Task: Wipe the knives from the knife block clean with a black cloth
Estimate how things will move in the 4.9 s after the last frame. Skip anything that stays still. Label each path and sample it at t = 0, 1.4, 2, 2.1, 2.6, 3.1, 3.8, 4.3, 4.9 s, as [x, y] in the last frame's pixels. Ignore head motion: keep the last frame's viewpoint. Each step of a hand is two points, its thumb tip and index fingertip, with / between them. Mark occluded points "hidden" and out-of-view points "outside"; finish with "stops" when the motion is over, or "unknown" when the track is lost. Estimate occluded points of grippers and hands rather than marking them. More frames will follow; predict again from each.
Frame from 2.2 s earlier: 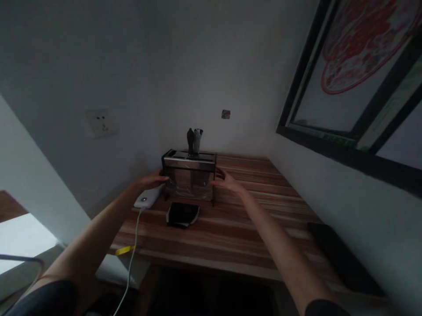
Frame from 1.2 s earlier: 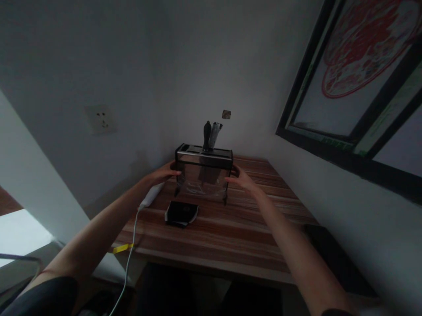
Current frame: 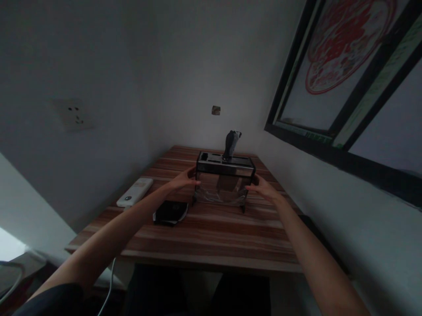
black cloth with white trim: [171, 212] [171, 212] [171, 212] [171, 212] [171, 212] [168, 213] [171, 216] [204, 224] [220, 226]
left hand: [200, 184]/[204, 168] [201, 184]/[203, 167] [200, 188]/[205, 169] [197, 187]/[201, 168] [173, 190]/[176, 187] unknown
right hand: [245, 187]/[243, 173] [245, 187]/[244, 173] [245, 188]/[244, 174] [249, 187]/[249, 175] [225, 198]/[222, 200] [181, 210]/[181, 205] [183, 214]/[182, 207] [212, 215]/[213, 208] [227, 219]/[226, 213]

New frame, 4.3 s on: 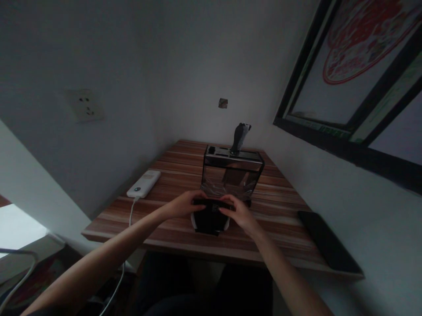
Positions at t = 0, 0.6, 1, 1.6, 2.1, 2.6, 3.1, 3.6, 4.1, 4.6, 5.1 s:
black cloth with white trim: [211, 217] [227, 220] stops
black-handled knife: [238, 137] [238, 137] [238, 137] [238, 137] [236, 139] [235, 141] [237, 147] [247, 126] [290, 93] [282, 180] [240, 222]
left hand: [204, 207]/[208, 202] [216, 216]/[222, 206] [215, 207]/[220, 201] [222, 215]/[228, 214] [225, 208]/[228, 208] [226, 207]/[228, 209] [227, 207]/[228, 210] [226, 208]/[228, 209] [225, 207]/[228, 208] [218, 212]/[219, 203] [222, 217]/[221, 212]
right hand: [219, 209]/[220, 202] [234, 213]/[233, 207] [235, 214]/[233, 207] [239, 200]/[234, 198] [234, 141]/[227, 145] [227, 149]/[226, 149] [233, 146]/[234, 149] [246, 109]/[250, 115] [311, 56]/[327, 61] [293, 200]/[291, 199] [238, 245]/[240, 263]

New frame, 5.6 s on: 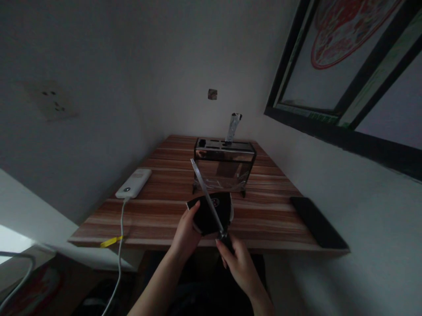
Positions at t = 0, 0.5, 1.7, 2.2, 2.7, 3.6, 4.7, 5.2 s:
black cloth with white trim: [212, 212] [212, 213] [208, 213] [205, 211] [213, 211] [217, 216] [212, 200] [185, 178]
black-handled knife: [215, 213] [212, 211] [206, 214] [208, 213] [210, 213] [208, 209] [213, 210] [213, 213]
left hand: [201, 203]/[207, 202] [201, 208]/[204, 203] [195, 205]/[200, 201] [190, 203]/[196, 200] [207, 219]/[206, 212] [221, 227]/[217, 214] [215, 204]/[211, 198] [187, 177]/[187, 174]
right hand: [217, 240]/[215, 243] [213, 234]/[213, 231] [213, 241]/[210, 235] unknown

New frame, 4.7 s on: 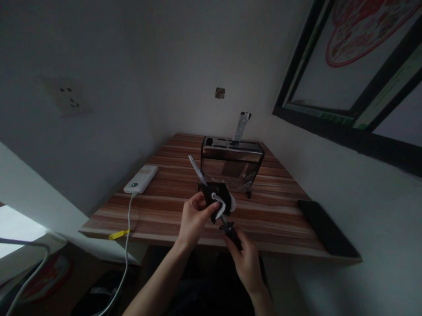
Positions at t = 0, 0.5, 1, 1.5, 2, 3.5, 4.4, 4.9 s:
black cloth with white trim: [218, 199] [194, 176] [194, 160] [216, 184] [224, 198] [218, 197] [189, 160] [196, 159]
black-handled knife: [218, 209] [218, 212] [220, 206] [222, 205] [221, 200] [218, 201] [218, 204] [221, 203]
left hand: [221, 204]/[217, 197] [194, 175]/[193, 172] [193, 160]/[193, 157] [216, 187]/[213, 181] [225, 202]/[221, 193] [221, 199]/[217, 193] [189, 159]/[189, 155] [196, 158]/[197, 158]
right hand: [225, 237]/[221, 230] [227, 234]/[225, 230] [226, 224]/[224, 221] [228, 224]/[226, 220] [228, 224]/[226, 222] [224, 224]/[221, 219] [225, 226]/[222, 219] [228, 225]/[223, 219]

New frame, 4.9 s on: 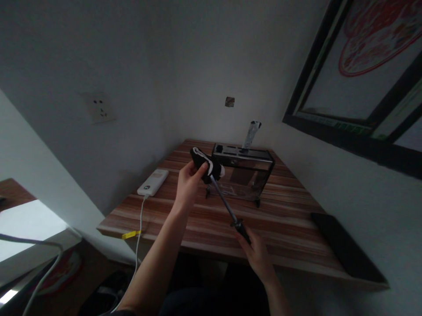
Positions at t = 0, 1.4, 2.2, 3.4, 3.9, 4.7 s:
black cloth with white trim: [208, 165] [237, 212] [236, 211] [206, 166] [205, 159] [222, 176]
left hand: [208, 164]/[208, 164] [242, 219]/[237, 202] [241, 216]/[236, 206] [209, 166]/[205, 159] [205, 159]/[205, 156] [225, 180]/[222, 176]

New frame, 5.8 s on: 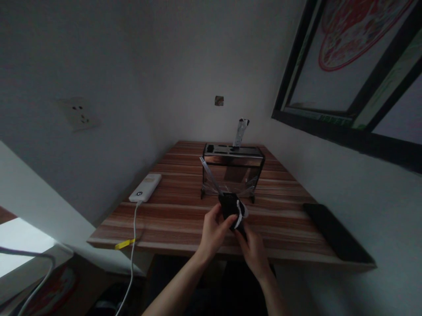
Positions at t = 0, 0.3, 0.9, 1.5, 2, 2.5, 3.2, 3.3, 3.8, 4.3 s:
black cloth with white trim: [232, 210] [229, 209] [223, 207] [192, 171] [187, 169] [216, 193] [230, 208] [231, 208] [228, 205] [216, 187]
black-handled knife: [225, 200] [223, 201] [222, 204] [222, 211] [219, 209] [225, 209] [224, 201] [224, 201] [224, 202] [227, 207]
left hand: [236, 215]/[233, 208] [234, 213]/[230, 206] [228, 207]/[224, 202] [195, 172]/[193, 170] [188, 170]/[190, 169] [218, 194]/[216, 191] [234, 213]/[230, 206] [235, 213]/[231, 205] [231, 208]/[228, 203] [218, 189]/[216, 185]
right hand: [236, 230]/[231, 221] [234, 230]/[230, 221] [234, 230]/[234, 229] [231, 231]/[231, 231] [230, 231]/[231, 230] [232, 229]/[232, 228] stops

